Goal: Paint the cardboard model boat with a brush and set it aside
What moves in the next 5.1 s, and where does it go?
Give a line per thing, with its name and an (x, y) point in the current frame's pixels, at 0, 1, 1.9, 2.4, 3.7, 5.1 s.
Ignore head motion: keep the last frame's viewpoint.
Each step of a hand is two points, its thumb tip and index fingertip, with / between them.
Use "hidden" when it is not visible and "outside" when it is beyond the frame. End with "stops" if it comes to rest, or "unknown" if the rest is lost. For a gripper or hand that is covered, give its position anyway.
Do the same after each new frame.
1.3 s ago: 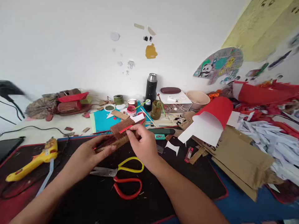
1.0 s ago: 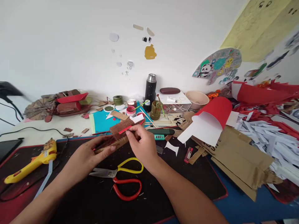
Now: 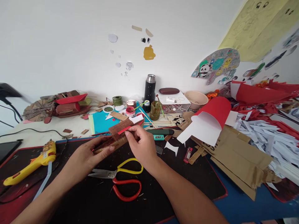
cardboard model boat: (119, 136) (118, 135) (118, 131) (115, 129) (88, 122) (97, 124)
left hand: (116, 145)/(113, 139) (117, 145)/(115, 138) (114, 138)/(113, 136) (110, 138)/(111, 134) (82, 130)/(84, 123) (89, 130)/(89, 125)
right hand: (127, 131)/(125, 133) (126, 132)/(126, 133) (124, 133)/(121, 134) (130, 124)/(131, 130) (132, 121)/(133, 128) (126, 129)/(126, 135)

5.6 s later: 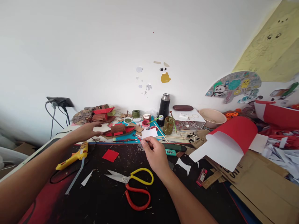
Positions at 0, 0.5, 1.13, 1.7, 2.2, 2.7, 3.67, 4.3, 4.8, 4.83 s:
cardboard model boat: (118, 131) (118, 131) (118, 131) (118, 131) (118, 131) (118, 131) (118, 131) (119, 131) (116, 126) (116, 125)
right hand: (142, 140)/(141, 145) (141, 141)/(140, 146) (141, 141)/(141, 147) (139, 145)/(138, 148) (137, 148)/(136, 151) (137, 149)/(135, 152) (138, 147)/(136, 150) stops

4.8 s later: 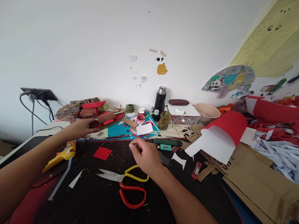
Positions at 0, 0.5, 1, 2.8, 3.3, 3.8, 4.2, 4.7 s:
cardboard model boat: (107, 121) (110, 125) (122, 140) (81, 128) (97, 143) (111, 153) (127, 171) (127, 176)
scissors with red and yellow handles: (121, 179) (121, 179) (121, 179) (126, 178) (128, 167) (114, 148) stops
left hand: (102, 126)/(100, 123) (103, 136)/(101, 132) (112, 148)/(112, 142) (38, 136)/(53, 141) (62, 141)/(69, 147) unknown
right hand: (131, 144)/(129, 147) (131, 137)/(133, 140) (145, 127)/(143, 137) (121, 187)/(127, 174) (122, 156)/(124, 155) (124, 155)/(128, 157) (143, 168)/(144, 164) (145, 175)/(144, 170)

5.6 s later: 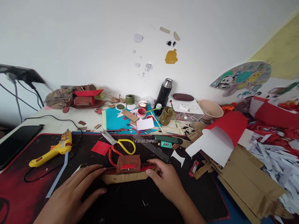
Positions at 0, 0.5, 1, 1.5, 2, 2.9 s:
left hand: (104, 190)/(106, 170) (101, 182)/(107, 168) (96, 187)/(102, 170) (110, 191)/(114, 170) (109, 182)/(115, 168) (116, 122)/(119, 119)
right hand: (145, 170)/(145, 162) (147, 168)/(145, 161) (149, 167)/(148, 161) (149, 168)/(148, 161) (148, 169)/(146, 165) (160, 161)/(156, 166)

